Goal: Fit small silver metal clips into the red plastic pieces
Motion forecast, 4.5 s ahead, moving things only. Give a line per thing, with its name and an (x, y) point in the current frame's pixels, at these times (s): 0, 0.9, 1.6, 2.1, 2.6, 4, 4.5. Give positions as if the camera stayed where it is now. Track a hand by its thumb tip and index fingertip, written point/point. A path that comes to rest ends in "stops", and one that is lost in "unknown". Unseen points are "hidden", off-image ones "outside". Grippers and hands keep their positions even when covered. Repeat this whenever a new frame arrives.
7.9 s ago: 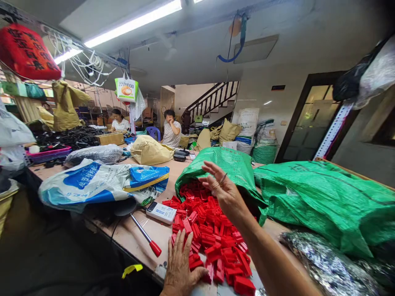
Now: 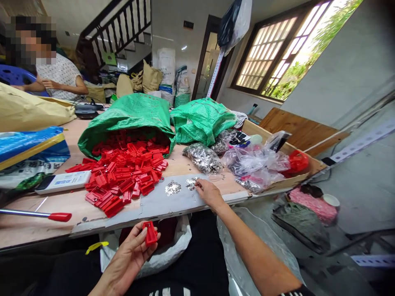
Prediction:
red plastic piece: (150, 234) (148, 220) (151, 216) (151, 219) (150, 221) (156, 235) (147, 221)
small yellow-handled metal pick: (197, 186) (185, 182) (165, 209) (164, 214) (165, 215) (172, 221) (176, 198)
left hand: (151, 230)/(147, 222) (151, 223)/(142, 215) (153, 223)/(149, 209) (154, 225)/(150, 211) (153, 226)/(150, 212) (158, 241)/(158, 226) (149, 225)/(142, 217)
right hand: (198, 187)/(196, 186) (187, 183)/(185, 182) (163, 213)/(160, 213) (161, 215)/(158, 218) (161, 217)/(157, 222) (161, 231)/(166, 226) (170, 201)/(171, 201)

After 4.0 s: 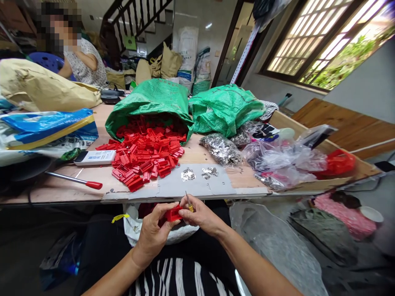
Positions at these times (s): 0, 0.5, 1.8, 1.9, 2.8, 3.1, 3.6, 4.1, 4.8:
red plastic piece: (173, 214) (166, 200) (166, 189) (166, 189) (162, 187) (164, 188) (165, 187) (166, 188) (164, 197)
small yellow-handled metal pick: (189, 204) (192, 185) (178, 186) (178, 188) (179, 186) (178, 190) (175, 192) (175, 194) (176, 197)
left hand: (175, 219)/(176, 207) (168, 204)/(161, 196) (166, 189)/(164, 178) (166, 189)/(164, 177) (168, 192)/(167, 178) (167, 193)/(171, 181) (168, 192)/(172, 181) (167, 192)/(171, 182) (161, 191)/(160, 194)
right hand: (179, 211)/(183, 208) (187, 187)/(188, 187) (178, 191)/(175, 190) (178, 193)/(174, 194) (182, 189)/(175, 186) (179, 192)/(174, 191) (177, 193)/(172, 192) (175, 193)/(171, 193) (174, 202)/(168, 188)

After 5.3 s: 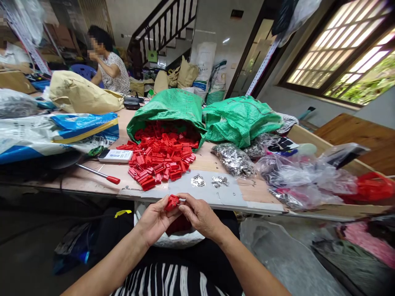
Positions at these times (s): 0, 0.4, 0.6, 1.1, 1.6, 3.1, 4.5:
left hand: (170, 198)/(174, 197) (168, 197)/(173, 197) (170, 198)/(174, 198) (170, 211)/(168, 207) (170, 207)/(168, 206) (175, 208)/(172, 199) (173, 200)/(179, 199)
right hand: (180, 205)/(175, 198) (179, 204)/(174, 198) (181, 199)/(176, 202) (181, 185)/(180, 180) (181, 173)/(180, 171) (218, 179)/(216, 180) (183, 200)/(178, 199)

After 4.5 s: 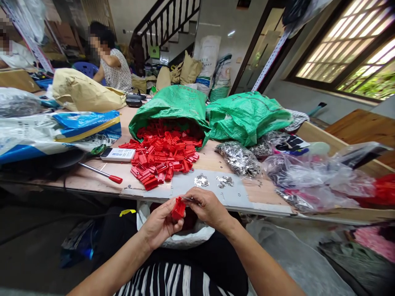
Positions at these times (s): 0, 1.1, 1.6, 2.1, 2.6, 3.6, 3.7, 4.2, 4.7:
red plastic piece: (178, 209) (180, 213) (183, 218) (186, 213) (188, 219) (181, 208) (181, 208) (181, 199) (181, 200)
small yellow-handled metal pick: (190, 200) (197, 198) (195, 203) (201, 205) (203, 213) (206, 181) (206, 180) (202, 184) (196, 192)
left hand: (176, 201)/(182, 200) (179, 203)/(184, 200) (184, 208)/(188, 206) (189, 223)/(189, 205) (190, 228)/(193, 214) (182, 213)/(179, 202) (183, 212)/(180, 201) (185, 203)/(181, 195) (185, 203)/(183, 196)
right hand: (186, 201)/(181, 201) (191, 203)/(191, 205) (186, 213)/(193, 209) (191, 209)/(197, 208) (193, 221)/(194, 212) (205, 182)/(204, 183) (206, 182)/(205, 182) (194, 185)/(194, 186) (190, 193)/(190, 196)

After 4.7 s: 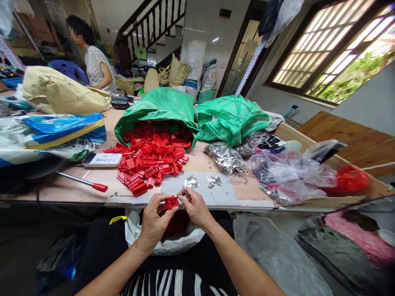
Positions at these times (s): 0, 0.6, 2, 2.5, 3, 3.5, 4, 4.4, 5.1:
red plastic piece: (171, 203) (172, 205) (168, 195) (168, 196) (166, 199) (168, 206) (168, 207) (167, 212) hidden
small yellow-handled metal pick: (186, 194) (185, 199) (179, 200) (181, 200) (184, 200) (179, 205) (178, 205) hidden hidden
left hand: (175, 206)/(172, 199) (176, 208)/(177, 200) (170, 201)/(175, 190) (171, 200)/(175, 192) (170, 205)/(171, 195) (164, 200)/(169, 199) (164, 202)/(168, 201) (167, 205)/(166, 211) (166, 209)/(166, 208)
right hand: (180, 196)/(180, 199) (180, 200)/(178, 197) (180, 204)/(177, 202) (179, 203)/(174, 203) (185, 204)/(181, 199) (175, 211)/(168, 201) (175, 210)/(169, 204) (178, 196)/(172, 195) (171, 173)/(169, 171)

